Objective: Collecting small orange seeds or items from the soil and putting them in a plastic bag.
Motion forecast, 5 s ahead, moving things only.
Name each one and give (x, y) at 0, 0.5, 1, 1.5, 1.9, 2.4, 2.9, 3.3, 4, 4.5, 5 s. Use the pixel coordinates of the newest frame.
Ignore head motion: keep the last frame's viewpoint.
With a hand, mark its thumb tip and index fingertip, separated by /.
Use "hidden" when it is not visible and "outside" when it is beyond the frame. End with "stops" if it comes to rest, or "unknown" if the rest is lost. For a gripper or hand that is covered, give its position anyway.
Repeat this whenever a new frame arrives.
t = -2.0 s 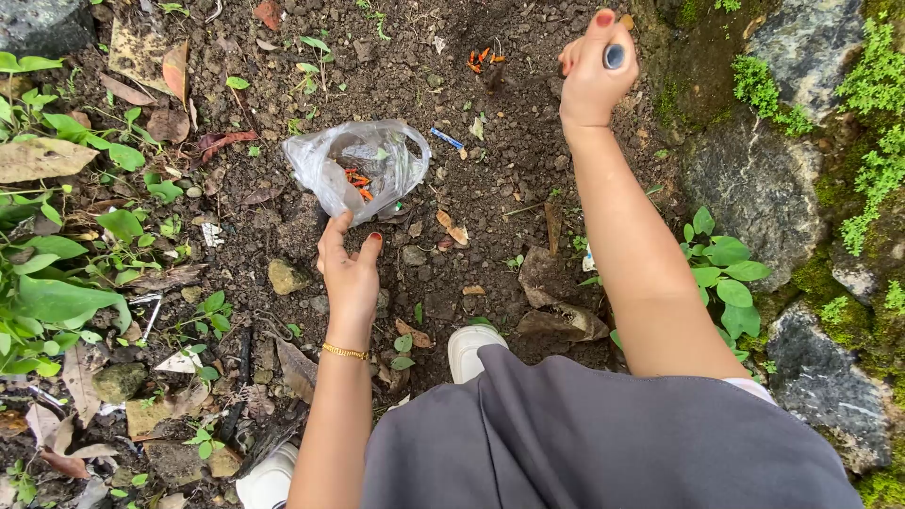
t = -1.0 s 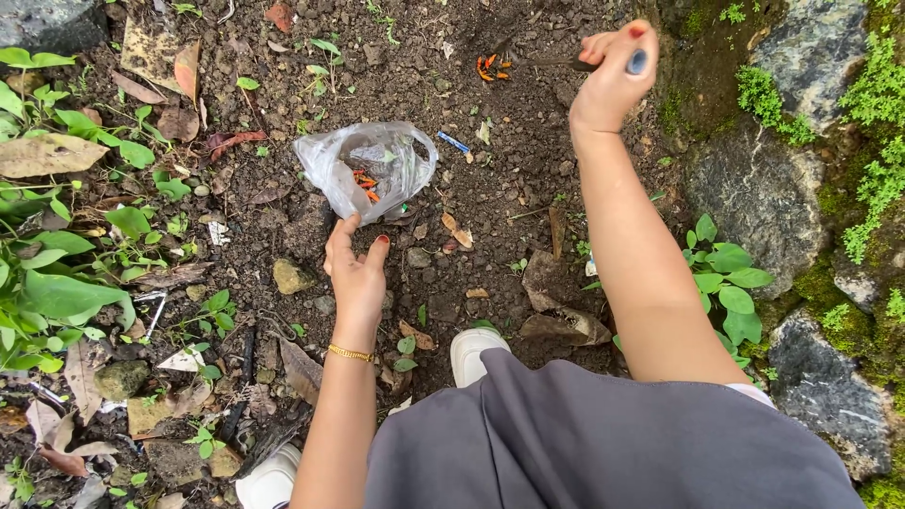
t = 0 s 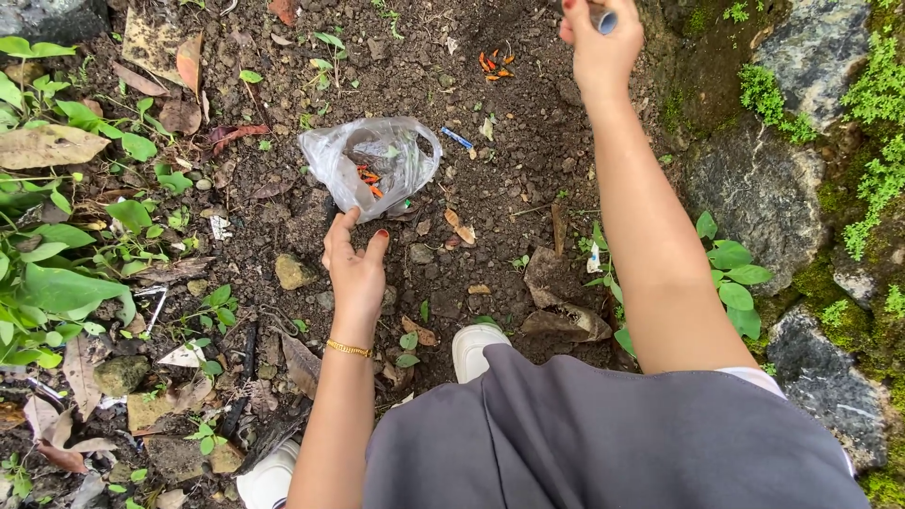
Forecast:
metal hand rake: (568, 11) (558, 30) (566, 32) (561, 31) (604, 41) (606, 48) (579, 77) (569, 72) (536, 114) (550, 93) (514, 117)
right hand: outside (566, 36)/(571, 32) (587, 39)/(592, 38) (574, 40)/(580, 37) (641, 40)/(643, 37) (652, 45)/(653, 43) (604, 71)/(601, 73) (583, 78)/(595, 69) (555, 150)/(561, 159) (560, 138)/(569, 148) (536, 151)/(552, 163)

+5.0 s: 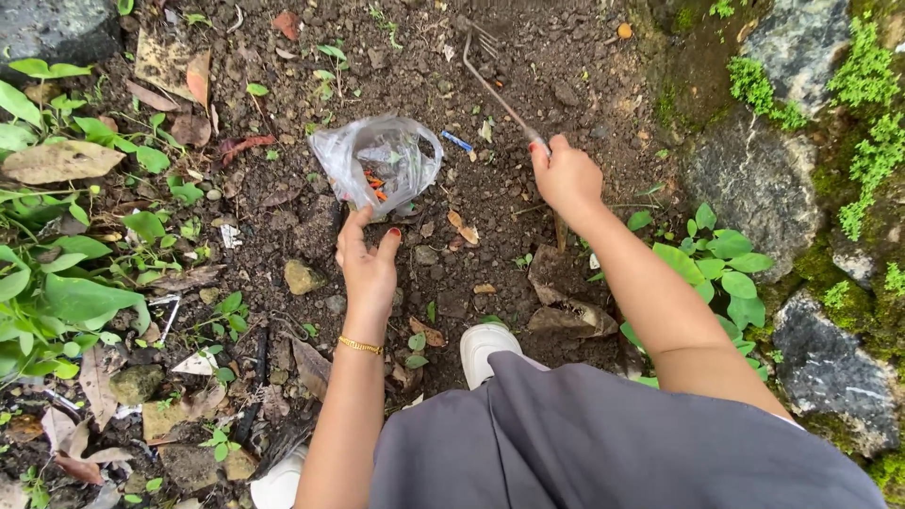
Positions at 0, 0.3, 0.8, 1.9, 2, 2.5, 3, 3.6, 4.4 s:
metal hand rake: (515, 116) (507, 112) (498, 88) (472, 179) (473, 180) (482, 167) (484, 149) (531, 149) (530, 173)
left hand: (395, 235)/(370, 209) (401, 238)/(377, 212) (402, 236)/(376, 211) (401, 251)/(377, 222) (399, 251)/(376, 220) (391, 259)/(368, 229) (389, 258)/(365, 227) (382, 258)/(359, 228) (374, 259)/(351, 228)
right hand: (537, 147)/(553, 158) (521, 133)/(533, 151) (515, 108)/(524, 127) (493, 198)/(506, 216) (497, 200)/(507, 217) (506, 177)/(516, 181) (504, 168)/(502, 151) (558, 175)/(555, 158) (557, 200)/(554, 181)

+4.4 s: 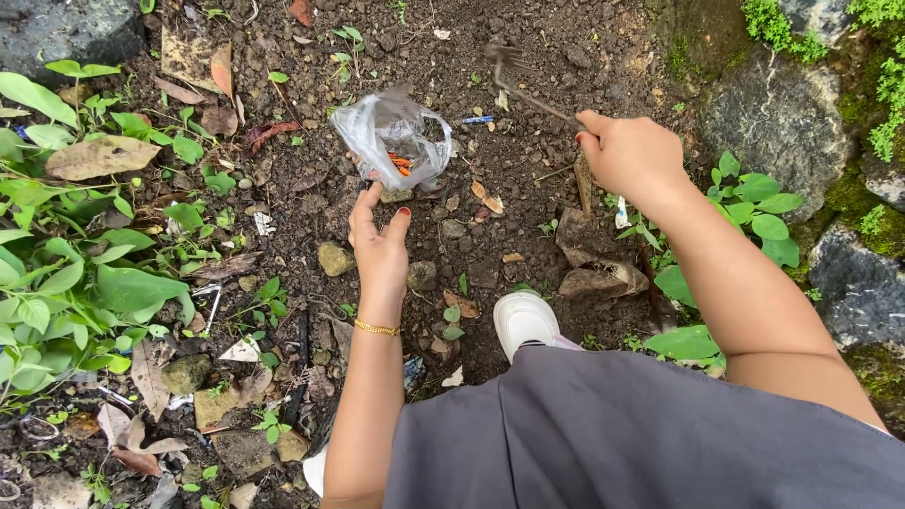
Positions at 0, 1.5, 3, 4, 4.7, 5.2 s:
metal hand rake: (554, 110) (537, 97) (580, 92) (596, 53) (589, 41) (590, 33)
left hand: (404, 213)/(379, 185) (423, 212)/(400, 185) (443, 202)/(421, 174) (446, 181)/(425, 154) (451, 182)/(428, 155) (456, 182)/(432, 154)
right hand: (584, 134)/(578, 117) (558, 112)/(556, 102) (584, 100)/(575, 88) (607, 13)/(609, 50) outside/(603, 37) outside/(606, 33)

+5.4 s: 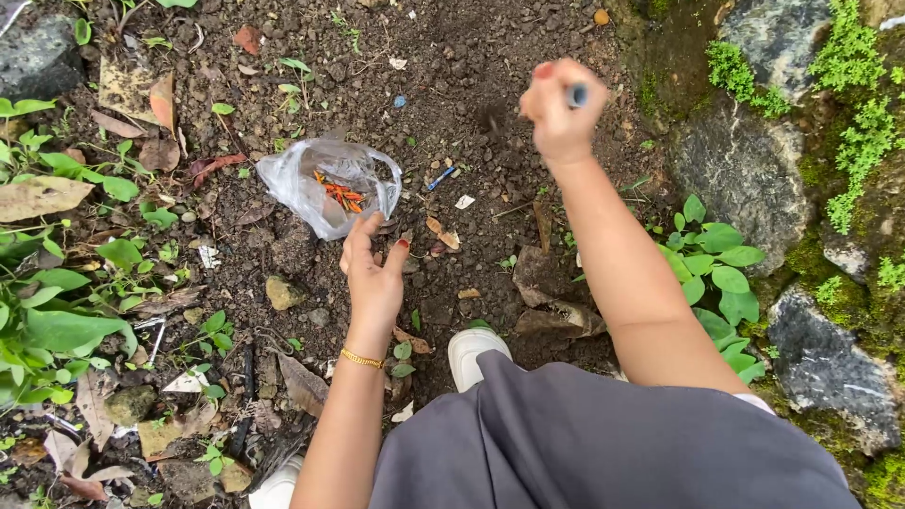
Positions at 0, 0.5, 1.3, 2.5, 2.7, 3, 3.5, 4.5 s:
metal hand rake: (533, 106) (539, 112) (526, 109) (537, 61) (514, 68) (498, 90) (547, 109) (586, 86)
right hand: (546, 67)/(546, 104) (562, 60)/(559, 95) (598, 47)/(585, 67) (586, 8)/(577, 21) (534, 17)/(528, 35) (519, 47)/(532, 81) (574, 66)/(586, 105) (622, 33)/(620, 73)

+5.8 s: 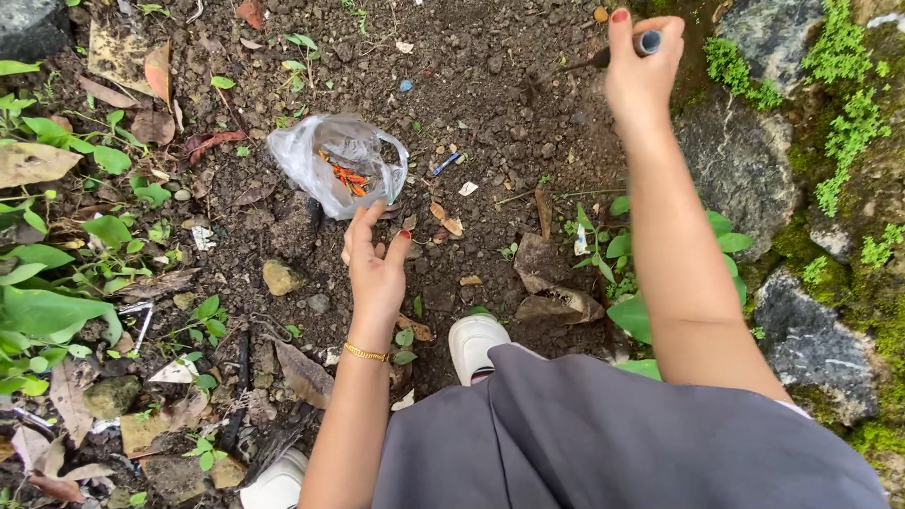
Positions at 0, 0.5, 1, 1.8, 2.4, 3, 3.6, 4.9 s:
metal hand rake: (591, 61) (558, 152) (511, 154) (518, 139) (524, 171) (618, 200) (530, 106) (519, 73)
left hand: (407, 238)/(381, 204) (384, 240)/(363, 208) (364, 257)/(343, 222) (357, 256)/(340, 223) (322, 212)/(313, 177) (378, 213)/(375, 173) (391, 164)/(388, 150) (397, 173)/(396, 159)
right hand: (623, 19)/(641, 36) (549, 181)/(548, 174) (519, 176)/(529, 170) (528, 168)/(539, 154) (534, 220)/(551, 203) (634, 255)/(658, 239) (534, 143)/(547, 126) (544, 114)/(547, 95)

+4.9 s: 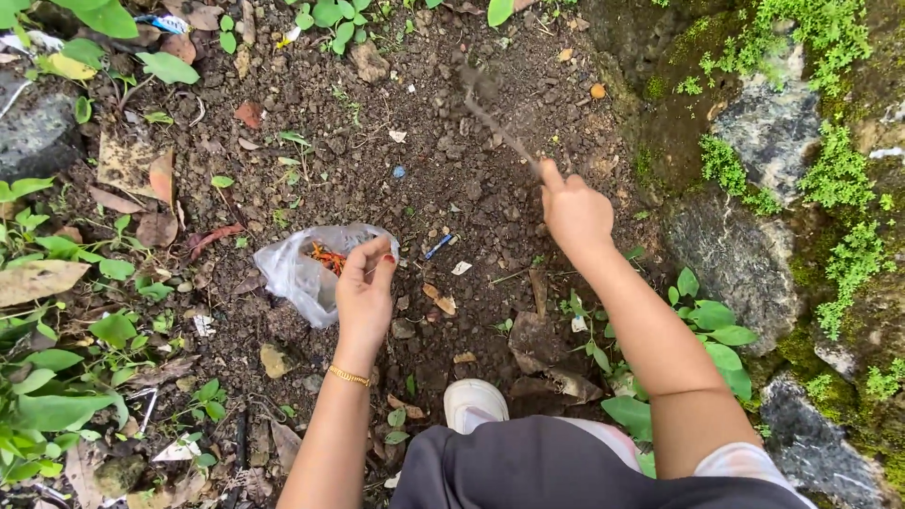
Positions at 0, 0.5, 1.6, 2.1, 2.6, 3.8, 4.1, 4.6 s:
metal hand rake: (518, 147) (521, 153) (473, 154) (430, 160) (437, 159) (437, 186) (414, 210) (282, 202)
small green weed sprig: (296, 150) (296, 150) (296, 150) (296, 150) (296, 150) (97, 198) (0, 305) hidden
left hand: (390, 258)/(389, 242) (382, 276)/(380, 257) (372, 293)/(370, 276) (287, 305)/(283, 291) (261, 167)/(250, 149) (122, 208)/(112, 204) (29, 291)/(13, 281) outside
right hand: (544, 188)/(547, 169) (531, 193)/(537, 166) (494, 197)/(497, 163) (458, 202)/(454, 166) (473, 204)/(471, 166) (474, 233)/(475, 195) (461, 268)/(461, 222) (327, 237)/(312, 194)

